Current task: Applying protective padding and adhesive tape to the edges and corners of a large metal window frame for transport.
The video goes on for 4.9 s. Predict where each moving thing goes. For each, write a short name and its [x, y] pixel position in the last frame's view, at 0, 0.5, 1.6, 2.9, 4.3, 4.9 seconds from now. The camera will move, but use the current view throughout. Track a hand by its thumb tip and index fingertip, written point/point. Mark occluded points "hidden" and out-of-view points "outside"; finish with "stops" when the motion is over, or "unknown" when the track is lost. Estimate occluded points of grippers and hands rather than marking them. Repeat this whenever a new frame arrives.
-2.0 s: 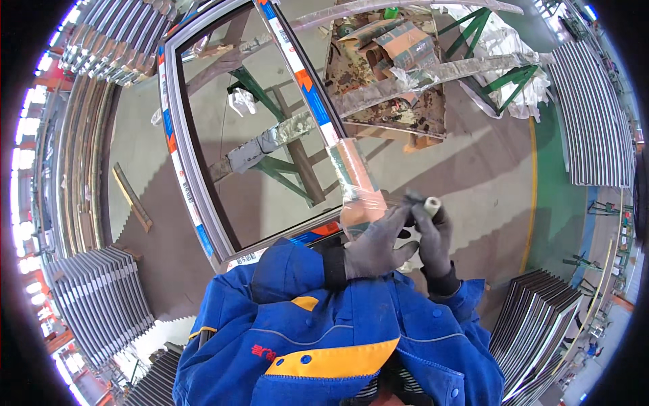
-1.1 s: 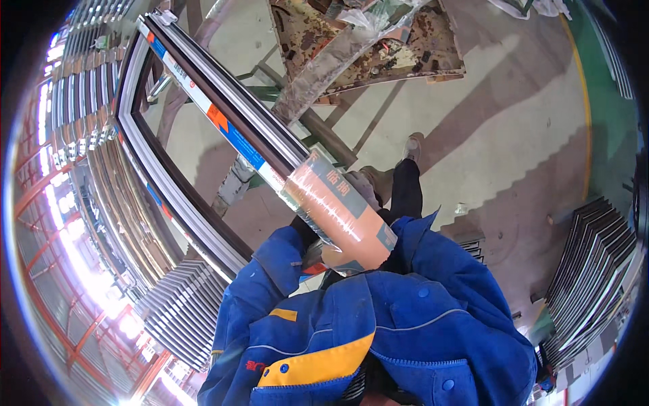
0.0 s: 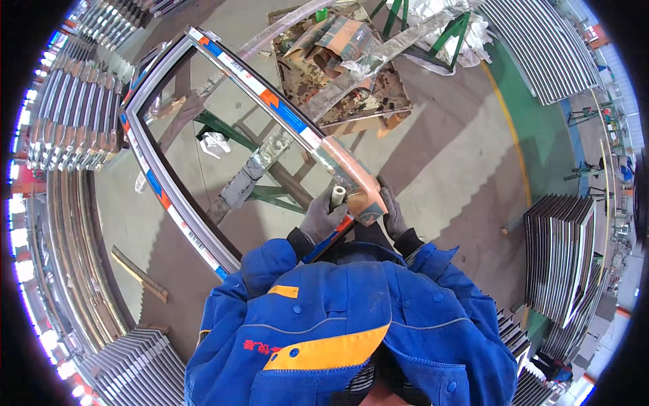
brown cardboard corner pad: [352, 180] [349, 176] [348, 175] [334, 182] [355, 180] [355, 178]
left hand: [344, 206]/[343, 200] [343, 207]/[346, 199] [361, 201]/[346, 188] [327, 201]/[333, 195] [339, 209]/[336, 207] [335, 213]/[335, 202]
right hand: [384, 192]/[380, 177] [380, 196]/[381, 179] [366, 200]/[373, 189] [362, 200]/[364, 194] [385, 198]/[384, 192] [391, 199]/[392, 187]

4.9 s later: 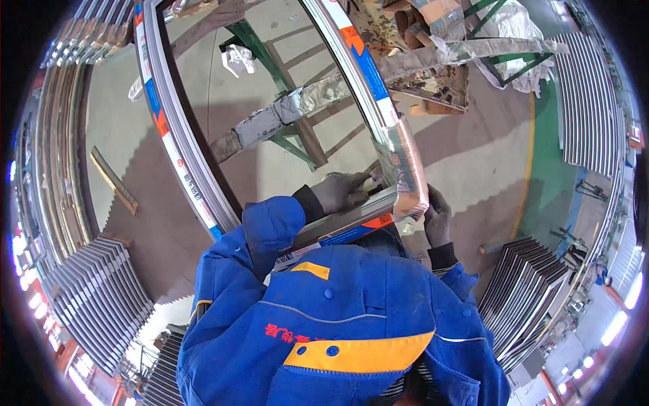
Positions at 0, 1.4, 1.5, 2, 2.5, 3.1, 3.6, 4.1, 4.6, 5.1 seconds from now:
thin, nearly used-up film roll: [369, 185] [378, 178] hidden hidden hidden hidden [392, 55] [392, 55] [392, 55] hidden
left hand: [364, 196]/[366, 181] [371, 192]/[378, 176] [371, 192]/[377, 176] [367, 179]/[371, 172] [329, 155]/[327, 154] [447, 81]/[444, 76] [429, 9]/[425, 6] outside outside outside
right hand: [421, 200]/[425, 186] [423, 200]/[424, 186] [422, 200]/[424, 183] [423, 198]/[423, 182] [449, 190]/[446, 176] [509, 146]/[507, 137] [504, 61]/[505, 52] [481, 47]/[479, 43] [480, 47]/[479, 42] [477, 43]/[477, 39]

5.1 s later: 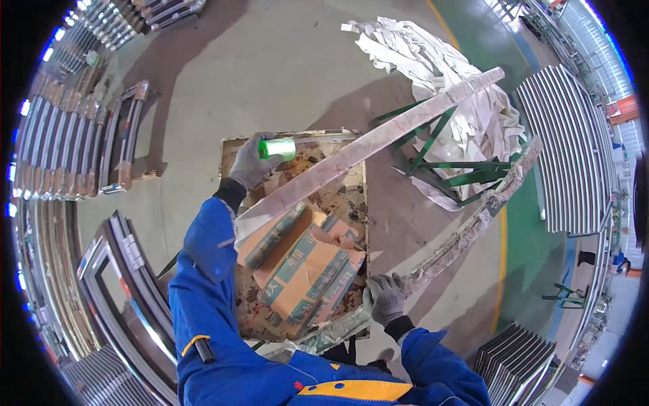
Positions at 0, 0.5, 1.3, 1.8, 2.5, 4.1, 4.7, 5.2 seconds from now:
full green stretch film roll: [277, 149] [332, 366] outside outside outside hidden hidden [280, 400]
left hand: [279, 160]/[272, 140] [331, 373]/[319, 346] outside outside outside [281, 400]/[289, 393] [285, 395]/[291, 395] [281, 394]/[287, 393]
right hand: [368, 290]/[370, 282] [355, 358]/[358, 327] outside outside outside [299, 397]/[298, 392] [307, 397]/[306, 391] outside

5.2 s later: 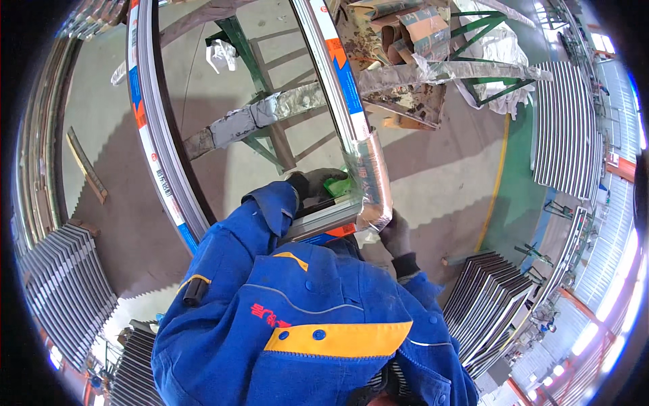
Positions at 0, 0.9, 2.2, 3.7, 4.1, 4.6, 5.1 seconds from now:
full green stretch film roll: [338, 187] [320, 173] hidden [353, 226] [356, 256] [352, 240] [346, 222]
left hand: [340, 178]/[347, 181] [320, 173]/[332, 168] [324, 179]/[324, 177] [353, 248]/[359, 213] [354, 278]/[371, 249] [295, 177]/[297, 166] [294, 173]/[291, 154]
right hand: [374, 221]/[377, 208] [376, 205]/[381, 187] [334, 212]/[349, 194] [376, 228]/[347, 216] [373, 254]/[352, 247] [337, 189]/[331, 182] [305, 167]/[302, 163]

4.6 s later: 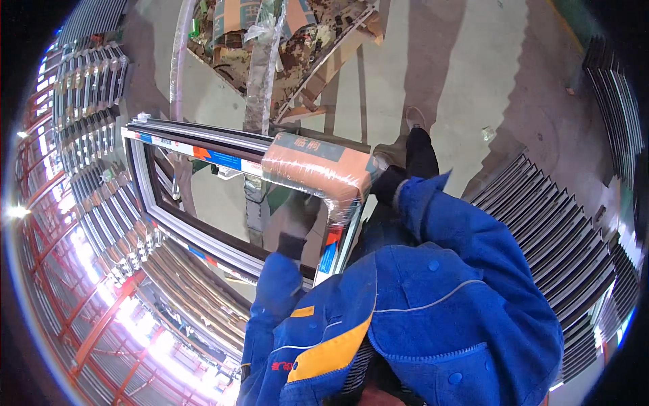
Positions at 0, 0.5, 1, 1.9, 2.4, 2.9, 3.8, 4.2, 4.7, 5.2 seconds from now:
full green stretch film roll: [351, 232] [324, 227] [296, 223] [383, 132] [360, 141] [357, 144] [317, 201] [287, 212] [319, 216] [352, 124]
left hand: [313, 198]/[310, 186] [314, 192]/[306, 178] [290, 245]/[296, 197] [337, 233]/[333, 208] [332, 168]/[329, 156] [329, 167]/[330, 157] [297, 190]/[309, 181] [272, 216]/[286, 195] [296, 233]/[298, 188] [298, 200]/[306, 193]
right hand: [353, 165]/[346, 165] [335, 165]/[331, 163] [354, 184]/[347, 174] [368, 157]/[376, 115] [353, 150]/[354, 122] [351, 149]/[351, 127] [351, 153]/[349, 150] [367, 139]/[360, 131] [312, 230]/[311, 196] [343, 134]/[350, 112]

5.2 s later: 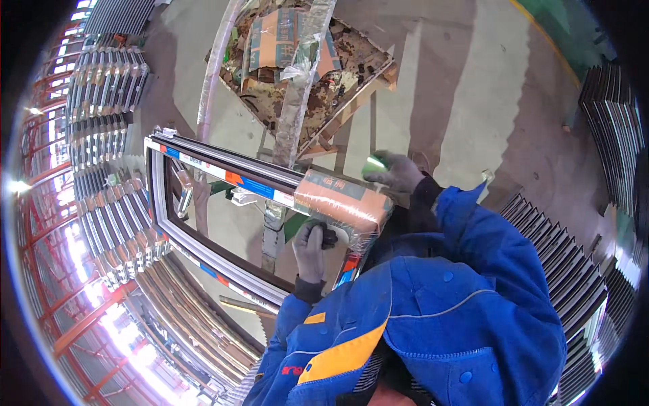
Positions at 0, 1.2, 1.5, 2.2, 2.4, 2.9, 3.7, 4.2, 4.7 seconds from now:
full green stretch film roll: [376, 167] [310, 255] [353, 239] [368, 199] [373, 214] [377, 208] [444, 78] [391, 109] [287, 163]
left hand: [324, 229]/[331, 223] [315, 266]/[319, 233] [367, 273]/[343, 230] [378, 208]/[327, 212] [366, 212]/[330, 210] [366, 209]/[323, 208] [387, 203]/[344, 206] [407, 215]/[385, 208] [336, 268]/[321, 268]
right hand: [369, 175]/[375, 156] [340, 239]/[332, 217] [346, 254]/[333, 227] [382, 221]/[354, 205] [389, 229]/[355, 219] [388, 222]/[367, 224] [437, 56]/[423, 64] [384, 108]/[372, 100] [293, 178]/[271, 159]

